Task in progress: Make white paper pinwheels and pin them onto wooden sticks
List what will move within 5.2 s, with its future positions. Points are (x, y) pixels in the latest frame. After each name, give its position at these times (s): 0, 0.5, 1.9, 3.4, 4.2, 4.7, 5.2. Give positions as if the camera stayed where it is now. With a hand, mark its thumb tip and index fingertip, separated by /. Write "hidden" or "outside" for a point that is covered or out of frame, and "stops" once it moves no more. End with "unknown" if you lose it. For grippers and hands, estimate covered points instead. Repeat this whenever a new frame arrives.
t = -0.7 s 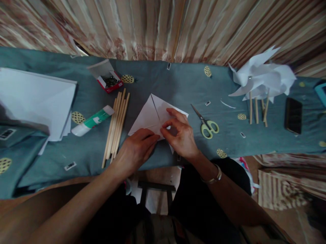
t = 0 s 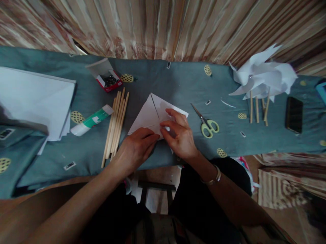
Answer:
white paper pinwheel sheet: (159, 123) (158, 122) (165, 130) (168, 132) stops
left hand: (157, 140)/(160, 139) (155, 141)/(160, 138) (148, 135)/(155, 133) (163, 159)/(171, 153) stops
right hand: (163, 128)/(160, 126) (162, 133)/(154, 127) (189, 138)/(187, 129) (175, 139)/(173, 141) (175, 138)/(172, 138) (174, 138)/(169, 138) (173, 143)/(163, 138)

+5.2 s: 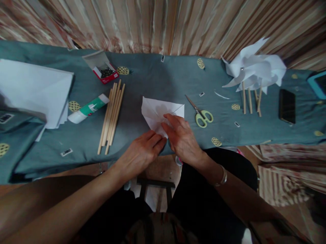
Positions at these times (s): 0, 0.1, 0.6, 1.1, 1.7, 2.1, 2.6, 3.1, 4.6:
white paper pinwheel sheet: (161, 121) (161, 121) (162, 119) (162, 118) (157, 113) (154, 117) (158, 119) (166, 126) (165, 125)
left hand: (157, 146)/(165, 143) (158, 146)/(165, 144) (159, 145)/(164, 143) (156, 145)/(163, 141) (140, 130)/(147, 128) (160, 145)/(159, 139) (154, 143)/(158, 143) (149, 147)/(154, 147) (154, 149)/(167, 140)
right hand: (168, 132)/(158, 128) (167, 132)/(157, 128) (166, 132)/(156, 126) (177, 108)/(171, 100) (178, 111)/(171, 102) (179, 117)/(173, 111) (190, 124)/(175, 118) (180, 145)/(171, 141) (170, 131)/(169, 135)

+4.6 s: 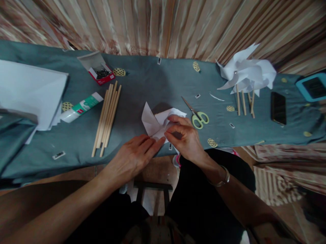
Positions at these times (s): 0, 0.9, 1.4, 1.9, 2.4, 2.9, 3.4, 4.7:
left hand: (150, 151)/(163, 141) (151, 152)/(161, 144) (151, 151)/(161, 143) (151, 150)/(160, 144) (155, 149)/(159, 145) (155, 147)/(158, 146) (144, 129)/(148, 128) (158, 146)/(158, 147)
right hand: (167, 132)/(166, 136) (166, 132)/(165, 133) (165, 132)/(160, 129) (167, 137)/(158, 131) (164, 136)/(158, 130) (182, 122)/(173, 113) (182, 126)/(181, 115) (184, 129)/(177, 128)

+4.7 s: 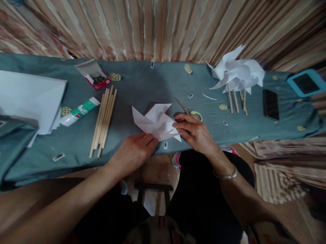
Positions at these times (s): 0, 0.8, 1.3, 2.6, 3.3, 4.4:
left hand: (153, 145)/(154, 146) (155, 145)/(157, 142) (154, 147)/(163, 142) (158, 146)/(165, 142) (158, 147)/(165, 143) (141, 134)/(141, 129)
right hand: (178, 128)/(171, 127) (168, 128)/(162, 128) (161, 126)/(157, 124) (163, 129)/(157, 129) (162, 130)/(156, 128) (167, 137)/(157, 129)

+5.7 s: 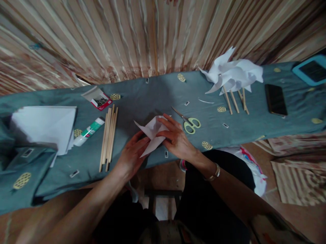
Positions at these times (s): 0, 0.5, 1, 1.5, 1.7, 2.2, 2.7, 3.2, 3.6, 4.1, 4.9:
white paper pinwheel sheet: (153, 134) (149, 136) (146, 135) (144, 138) (145, 139) (148, 137) (151, 129) (151, 127) (151, 130) stops
left hand: (150, 138)/(151, 131) (148, 136)/(150, 135) (149, 136)/(148, 132) (147, 138)/(144, 134) (147, 139)/(145, 135) (149, 139)/(145, 138) (153, 130)/(151, 127) (153, 127)/(152, 123) (154, 130)/(152, 127) (155, 132)/(152, 123) (156, 132)/(150, 120)
right hand: (164, 137)/(156, 139) (161, 141)/(153, 139) (151, 154)/(147, 139) (147, 165)/(144, 144) (146, 166)/(145, 145) (147, 168)/(146, 144) (179, 139)/(175, 115) (175, 145)/(164, 140) (163, 149)/(162, 151) (160, 138)/(160, 142) (159, 138)/(158, 142)

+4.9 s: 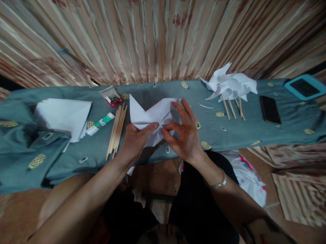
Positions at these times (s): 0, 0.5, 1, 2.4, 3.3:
white paper pinwheel sheet: (158, 123) (155, 121) (157, 125) (159, 130) (127, 113)
left hand: (162, 123)/(157, 114) (159, 121)/(154, 115) (160, 128)/(155, 123) (163, 133)/(160, 127) (128, 115)/(124, 112)
right hand: (164, 130)/(162, 134) (167, 127)/(169, 120) (170, 121)/(172, 110) (161, 132)/(161, 123) (166, 115)/(167, 111)

